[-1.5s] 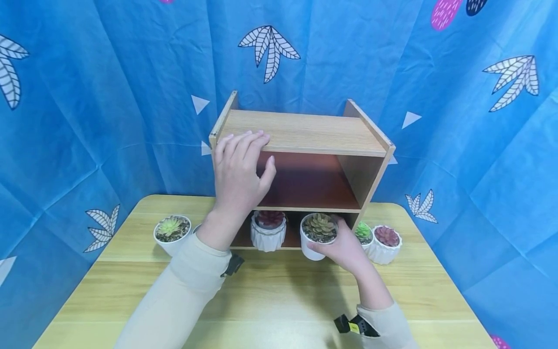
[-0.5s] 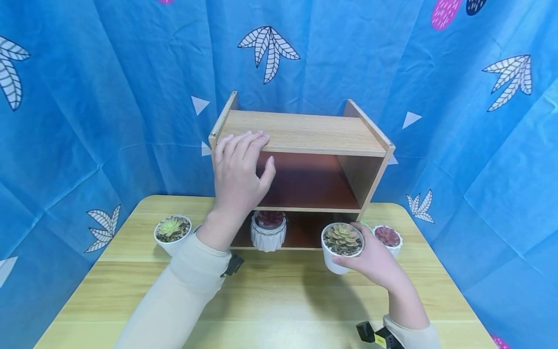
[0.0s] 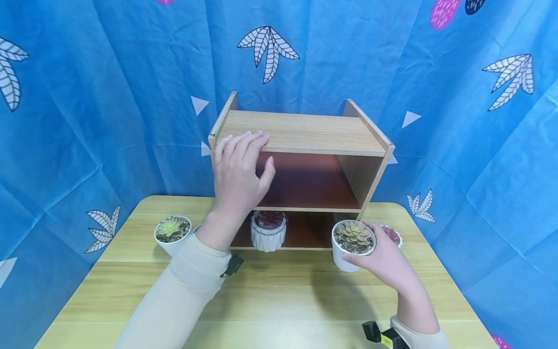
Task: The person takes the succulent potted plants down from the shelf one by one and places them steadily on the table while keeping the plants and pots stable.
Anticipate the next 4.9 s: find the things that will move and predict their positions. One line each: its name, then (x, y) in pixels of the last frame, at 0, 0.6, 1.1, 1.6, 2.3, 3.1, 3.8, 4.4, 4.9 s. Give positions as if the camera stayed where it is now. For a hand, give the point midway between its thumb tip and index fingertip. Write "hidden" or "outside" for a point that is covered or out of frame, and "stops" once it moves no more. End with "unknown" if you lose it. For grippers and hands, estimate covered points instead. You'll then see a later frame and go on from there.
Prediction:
olive-green succulent in smooth white pot: (352, 244) (365, 242) (385, 234) (398, 229) (409, 224) (420, 223) (423, 226) (425, 231) (422, 237)
right hand: (350, 238) (364, 236) (385, 227) (398, 222) (412, 218) (423, 218) (428, 222) (430, 227) (426, 233)

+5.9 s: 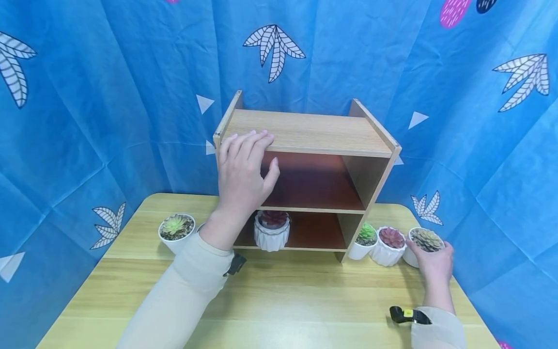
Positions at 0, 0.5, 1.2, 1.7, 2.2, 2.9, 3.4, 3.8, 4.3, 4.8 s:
right hand: (428, 241) (427, 242) (428, 242) (431, 243) (437, 237) (436, 231) (429, 229) (425, 226) (423, 220) (419, 209)

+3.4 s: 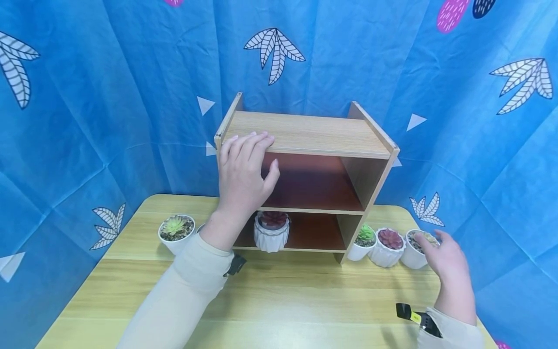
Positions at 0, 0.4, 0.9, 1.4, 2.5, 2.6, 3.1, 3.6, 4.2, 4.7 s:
right hand: (428, 231) (425, 227) (422, 222) (418, 211) (407, 191) (404, 189) (389, 177) (372, 169) (356, 157) (346, 154)

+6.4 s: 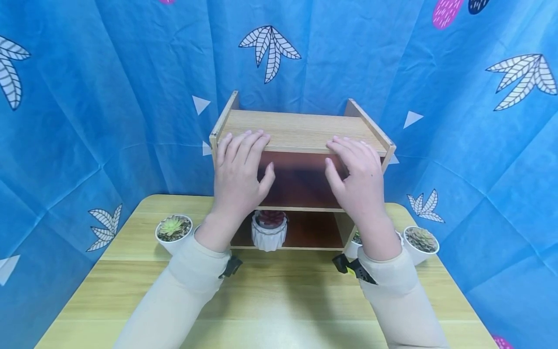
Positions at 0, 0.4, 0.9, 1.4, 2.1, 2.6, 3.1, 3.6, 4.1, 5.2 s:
left hand: (265, 148) (265, 149) (263, 158) (262, 168) (263, 186) (263, 195) (260, 209) (260, 221) (257, 228) (257, 222)

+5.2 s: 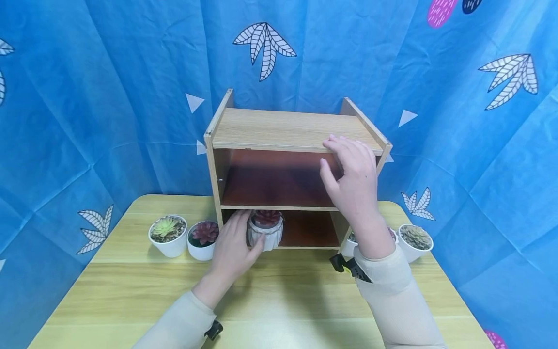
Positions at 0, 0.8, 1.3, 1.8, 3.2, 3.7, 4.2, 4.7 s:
red succulent in ribbed white pot with scalloped rim: (266, 229) (267, 228) (266, 228) (266, 229) (263, 235) (258, 241) (250, 245) (242, 245)
left hand: (254, 222) (259, 220) (259, 220) (260, 221) (259, 230) (254, 237) (245, 241) (236, 242)

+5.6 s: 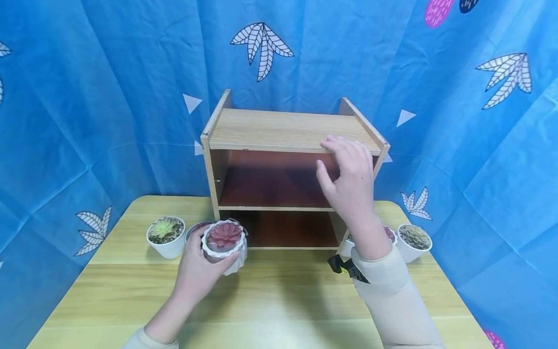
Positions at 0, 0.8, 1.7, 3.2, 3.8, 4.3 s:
red succulent in ribbed white pot with scalloped rim: (225, 244) (209, 245) (180, 241) (126, 223) (113, 223) (112, 227)
left hand: (221, 240) (202, 242) (173, 235) (115, 220) (102, 220) (102, 224)

